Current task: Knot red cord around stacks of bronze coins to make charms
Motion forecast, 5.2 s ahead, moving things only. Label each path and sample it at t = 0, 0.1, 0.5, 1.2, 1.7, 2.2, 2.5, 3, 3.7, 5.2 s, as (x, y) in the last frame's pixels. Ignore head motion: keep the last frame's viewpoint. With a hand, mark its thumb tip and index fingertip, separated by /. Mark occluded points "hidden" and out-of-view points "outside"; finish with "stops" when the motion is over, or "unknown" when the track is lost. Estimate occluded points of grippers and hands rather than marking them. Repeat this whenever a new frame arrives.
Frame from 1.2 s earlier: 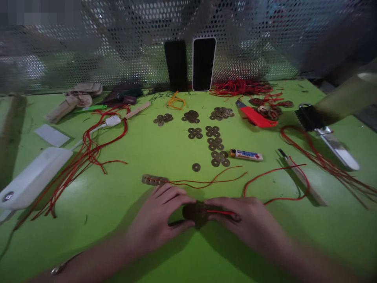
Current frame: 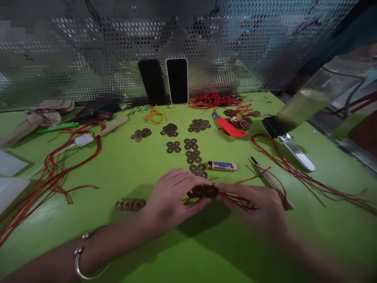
bronze coin charm on long red cord: (204, 191) (205, 192) (197, 197) (199, 202) (205, 194) (212, 193) (213, 193) (208, 194) (205, 200) (211, 187)
left hand: (209, 197)/(210, 185) (208, 197)/(210, 187) (211, 202)/(210, 204) (207, 206)/(206, 212) (209, 208)/(210, 191) (205, 199)/(211, 185) (205, 199)/(214, 184) (206, 200)/(209, 187) (213, 209)/(214, 194) unknown
right hand: (222, 196)/(215, 188) (222, 197)/(215, 188) (220, 203)/(211, 196) (219, 208)/(205, 196) (225, 202)/(219, 193) (225, 200)/(220, 189) (224, 200)/(219, 190) (221, 202)/(218, 189) (218, 207)/(214, 192) (226, 195)/(220, 186)

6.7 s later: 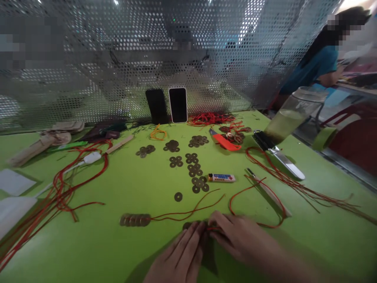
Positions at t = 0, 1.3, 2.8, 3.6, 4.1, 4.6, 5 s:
bronze coin charm on long red cord: (196, 227) (161, 235) (149, 232) (154, 233) (164, 226) stops
single bronze coin: (178, 197) (178, 197) (179, 196) (204, 161) (203, 164) (203, 167) (203, 167)
right hand: (215, 231)/(213, 230) (297, 206)/(284, 204) (183, 199)/(178, 194) (207, 162)/(208, 153) (203, 161)/(204, 154) (203, 163)/(202, 156) (203, 163)/(202, 156)

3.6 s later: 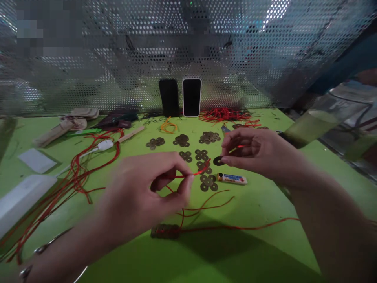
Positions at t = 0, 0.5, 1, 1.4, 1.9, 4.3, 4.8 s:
bronze coin charm on long red cord: (166, 231) (176, 227) (176, 228) (176, 228) (171, 229) (180, 235) (180, 234)
single bronze coin: (219, 160) (218, 163) (218, 167) (218, 167) (217, 176) hidden hidden
left hand: (184, 177)/(185, 182) (188, 181)/(191, 187) (189, 182)/(192, 189) (191, 183)/(193, 192) (198, 179)/(198, 183) (188, 242)/(191, 231) (191, 243)/(191, 229)
right hand: (222, 162)/(224, 152) (218, 161)/(220, 153) (218, 163)/(218, 155) (218, 163)/(218, 155) (217, 173)/(214, 164) unknown

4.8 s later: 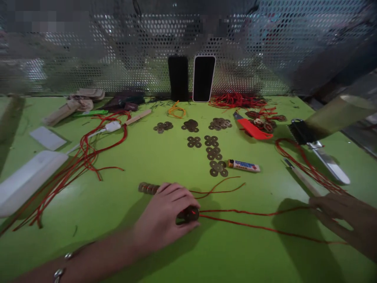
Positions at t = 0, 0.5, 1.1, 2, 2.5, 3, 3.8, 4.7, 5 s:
bronze coin charm on long red cord: (188, 213) (186, 219) (180, 215) (184, 217) (184, 219) (184, 217) stops
left hand: (198, 222)/(199, 210) (196, 221)/(199, 214) (196, 224)/(189, 213) (188, 220)/(193, 212) (181, 218)/(194, 213) (184, 217)/(195, 208) (179, 213)/(187, 214) (195, 219)/(194, 210) (198, 219)/(195, 211)

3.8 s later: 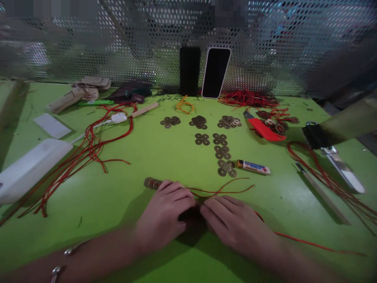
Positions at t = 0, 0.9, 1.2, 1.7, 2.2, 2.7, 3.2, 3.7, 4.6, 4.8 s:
left hand: (185, 210)/(194, 212) (202, 217)/(201, 208) (206, 217)/(202, 209) (204, 218)/(201, 210) (204, 221)/(202, 212) (200, 219)/(201, 212) (204, 223)/(201, 212) (198, 222)/(201, 207) (195, 214)/(197, 207) (197, 215)/(197, 207)
right hand: (209, 213)/(204, 217) (262, 202)/(259, 200) unknown

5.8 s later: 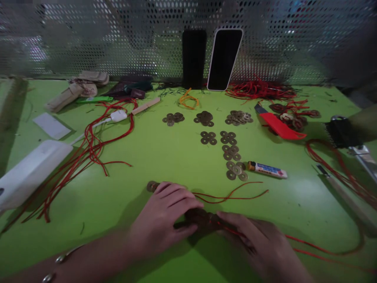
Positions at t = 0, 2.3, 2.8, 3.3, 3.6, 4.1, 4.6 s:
bronze coin charm on long red cord: (201, 219) (239, 183) (240, 183) (242, 175) (231, 174) (227, 180) (246, 193)
right hand: (232, 228)/(219, 220) (258, 198)/(253, 182) (259, 198)/(254, 183) (267, 189)/(263, 178) (252, 185)/(252, 173) (248, 191)/(244, 179) (270, 207)/(264, 190)

